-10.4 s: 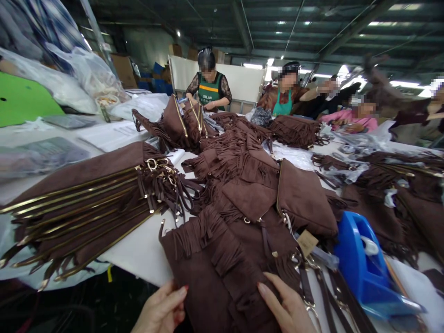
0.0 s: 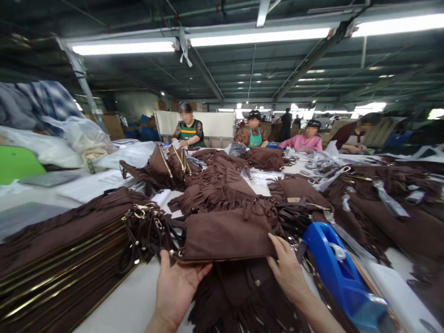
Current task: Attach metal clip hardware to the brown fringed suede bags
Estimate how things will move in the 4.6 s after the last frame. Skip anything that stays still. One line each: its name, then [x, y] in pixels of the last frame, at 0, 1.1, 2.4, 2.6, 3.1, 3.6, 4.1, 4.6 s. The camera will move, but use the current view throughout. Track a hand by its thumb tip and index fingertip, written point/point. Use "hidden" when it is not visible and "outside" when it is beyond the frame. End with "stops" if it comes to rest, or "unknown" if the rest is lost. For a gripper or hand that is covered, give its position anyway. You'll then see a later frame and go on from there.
brown fringed suede bag: [228, 235] [226, 245] [226, 257] [228, 261] [223, 253] [225, 258] [225, 260] [225, 263]
brown wrist strap with metal clip: hidden [332, 324] [332, 324] [316, 321] [339, 319] [275, 291] [266, 320] [290, 319]
left hand: [168, 250]/[192, 247] [225, 296]/[223, 273] [234, 272]/[242, 262] [240, 282]/[245, 271] [236, 285]/[242, 273] [244, 300]/[254, 285] [266, 296]/[256, 320] [257, 309]/[258, 300]
right hand: [274, 253]/[269, 234] [268, 293]/[266, 258] [281, 302]/[267, 296] [311, 300]/[299, 289] [309, 279]/[300, 280] [283, 301]/[271, 278] [271, 328]/[263, 294] outside/[288, 316]

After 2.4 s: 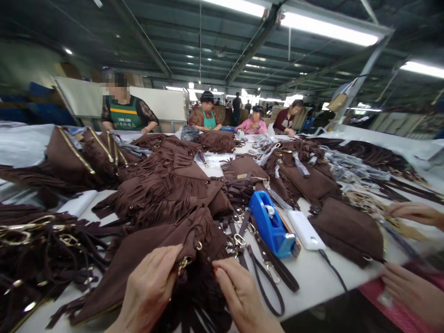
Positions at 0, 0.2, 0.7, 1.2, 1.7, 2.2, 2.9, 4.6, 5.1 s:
brown fringed suede bag: [149, 259] [156, 261] [154, 253] [151, 260] [151, 262] [155, 264] [159, 263] [74, 204] outside
brown wrist strap with metal clip: [262, 277] [254, 273] [269, 264] [219, 266] [212, 296] [234, 282] [230, 270] [134, 209] [27, 239]
left hand: [174, 266]/[184, 252] [183, 272]/[190, 259] [182, 276]/[190, 262] [192, 287]/[202, 268] [210, 274]/[202, 300] [205, 288]/[206, 279] [203, 270]/[207, 257] outside/[8, 197] outside
right hand: [223, 274]/[212, 273] [252, 258]/[244, 253] [251, 242]/[245, 245] [227, 271]/[216, 255] [218, 299]/[210, 272] [243, 290]/[233, 281] [241, 278]/[230, 271] unknown

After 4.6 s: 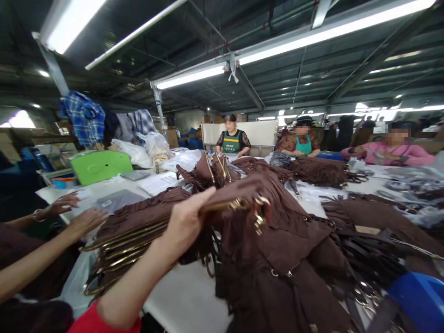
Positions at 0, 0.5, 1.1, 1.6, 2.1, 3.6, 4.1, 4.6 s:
brown fringed suede bag: [232, 205] [157, 205] [195, 193] [195, 193] hidden hidden hidden hidden
brown fringed suede bag: [295, 242] [295, 242] [294, 240] [347, 261] [314, 286] [281, 277] [293, 278] [306, 279]
brown wrist strap with metal clip: [259, 222] [193, 212] hidden hidden hidden hidden hidden hidden
left hand: [204, 205]/[213, 192] [171, 219]/[170, 216] [283, 271]/[290, 253] [267, 275]/[270, 267] unknown

